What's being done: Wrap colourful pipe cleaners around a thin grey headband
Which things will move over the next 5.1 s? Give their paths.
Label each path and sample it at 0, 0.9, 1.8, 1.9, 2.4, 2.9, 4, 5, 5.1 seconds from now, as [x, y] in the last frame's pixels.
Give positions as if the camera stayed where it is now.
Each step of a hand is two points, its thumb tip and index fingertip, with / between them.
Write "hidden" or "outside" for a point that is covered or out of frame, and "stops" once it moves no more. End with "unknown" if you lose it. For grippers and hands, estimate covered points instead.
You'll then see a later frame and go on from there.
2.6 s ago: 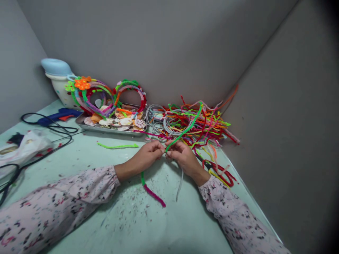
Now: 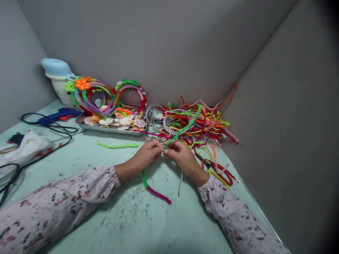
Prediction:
long green pipe cleaner: [185, 128] [186, 130] [188, 129] [188, 128] [188, 131] [187, 127] [186, 124] [198, 103] [203, 91]
right hand: [165, 151]/[164, 145] [165, 152]/[165, 146] [168, 151]/[166, 145] [168, 151]/[166, 144] [166, 150]/[165, 147] [170, 143]/[167, 142] [168, 141]/[166, 142] [167, 143]/[164, 144] [167, 144]/[163, 144]

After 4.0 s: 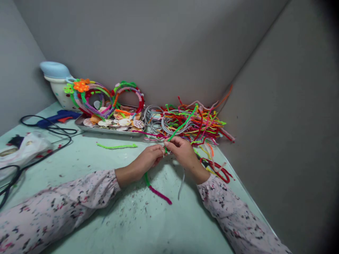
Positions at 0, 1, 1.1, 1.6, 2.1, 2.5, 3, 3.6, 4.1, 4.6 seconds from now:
thin grey headband partly wrapped in magenta and green: [164, 154] [163, 152] [163, 152] [158, 151] [158, 149] stops
long green pipe cleaner: [183, 126] [194, 105] [199, 94] [219, 188] [172, 198] [175, 198] [167, 199] stops
left hand: [165, 153]/[162, 156] [163, 152]/[165, 155] [163, 151]/[164, 154] [158, 148]/[159, 151] [158, 147]/[159, 149] [161, 148]/[162, 152] [161, 149]/[161, 154] [161, 149]/[160, 154] [160, 148]/[160, 150] [159, 148]/[160, 149]
right hand: [166, 143]/[164, 144] [165, 145]/[162, 145] [164, 146]/[161, 146] [163, 154]/[158, 151] [169, 155]/[159, 154] [164, 149]/[162, 146] [163, 151]/[162, 147] [166, 151]/[162, 149] stops

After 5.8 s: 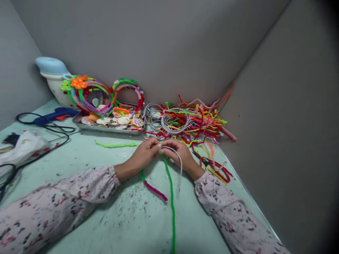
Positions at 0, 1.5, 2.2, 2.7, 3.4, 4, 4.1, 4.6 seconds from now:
long green pipe cleaner: [172, 200] [193, 189] [192, 189] [191, 187] [189, 183] stops
right hand: [162, 151]/[161, 146] [167, 151]/[162, 149] [168, 152]/[164, 151] [169, 151]/[164, 146] stops

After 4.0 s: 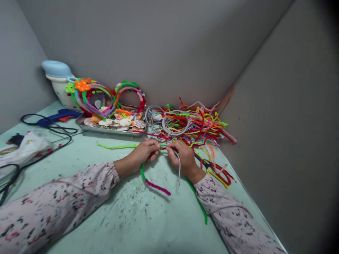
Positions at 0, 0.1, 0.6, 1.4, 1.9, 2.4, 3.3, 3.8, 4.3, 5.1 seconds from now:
long green pipe cleaner: [191, 184] [191, 184] [191, 184] [189, 137] [186, 136] [186, 135] [186, 137] [185, 137] [186, 138] [196, 147]

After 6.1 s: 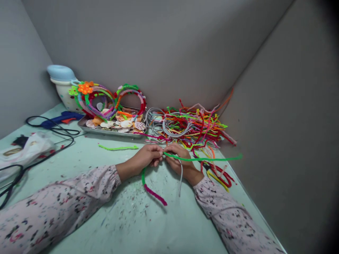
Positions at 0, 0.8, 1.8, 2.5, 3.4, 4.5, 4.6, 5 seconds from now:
long green pipe cleaner: [200, 159] [193, 157] [191, 157] [193, 163] [197, 167] [201, 173] [200, 173] [207, 172]

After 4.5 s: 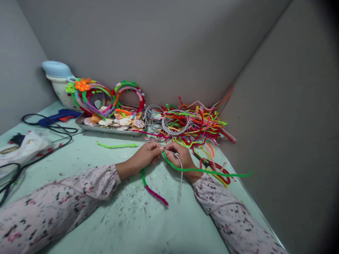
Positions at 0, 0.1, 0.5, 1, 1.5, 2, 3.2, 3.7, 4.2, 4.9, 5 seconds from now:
long green pipe cleaner: [200, 171] [200, 171] [206, 169] [207, 175] [187, 197] [184, 197] [171, 196] [168, 194] [179, 198] [193, 190] [192, 190]

